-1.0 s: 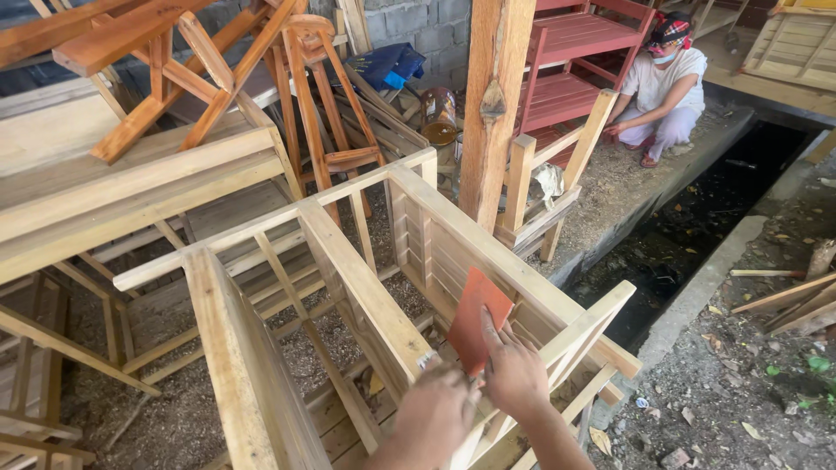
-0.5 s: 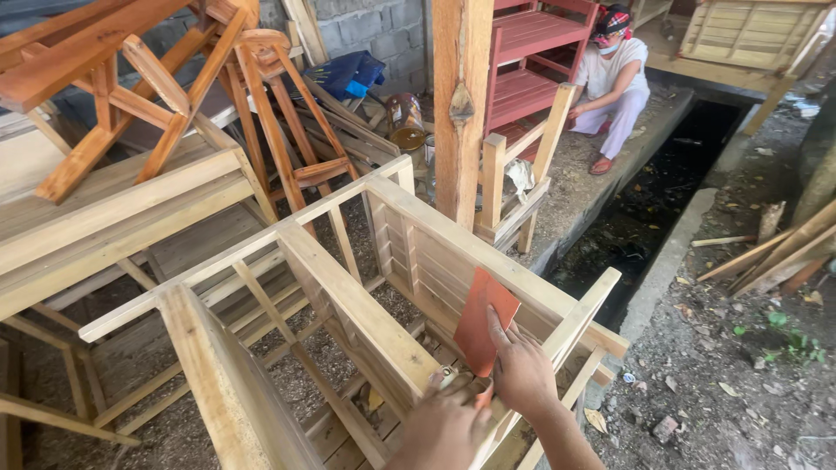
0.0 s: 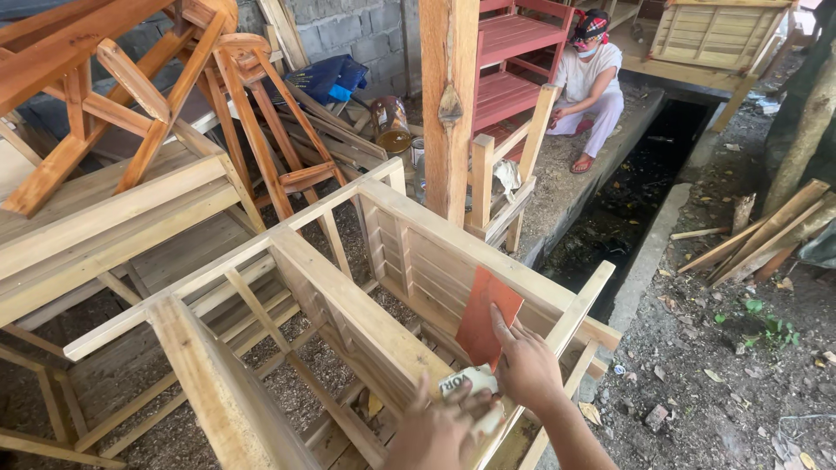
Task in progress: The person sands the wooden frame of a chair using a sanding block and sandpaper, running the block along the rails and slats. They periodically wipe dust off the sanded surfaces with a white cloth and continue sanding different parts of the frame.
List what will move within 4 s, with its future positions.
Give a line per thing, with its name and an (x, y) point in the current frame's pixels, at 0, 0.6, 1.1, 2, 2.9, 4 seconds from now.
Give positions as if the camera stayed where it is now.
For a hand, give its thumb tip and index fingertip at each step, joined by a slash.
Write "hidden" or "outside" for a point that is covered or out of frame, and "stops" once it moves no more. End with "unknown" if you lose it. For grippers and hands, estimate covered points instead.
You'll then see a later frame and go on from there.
white folded sandpaper: (475, 392) (384, 326) (390, 328) (426, 351) (468, 420) (404, 351)
flat orange sanding block: (487, 313) (489, 325) (492, 328) stops
left hand: (477, 417)/(493, 399) (390, 369)/(404, 344) (397, 357)/(415, 323) (437, 387)/(447, 354) (446, 436)/(465, 416) (401, 384)/(410, 359)

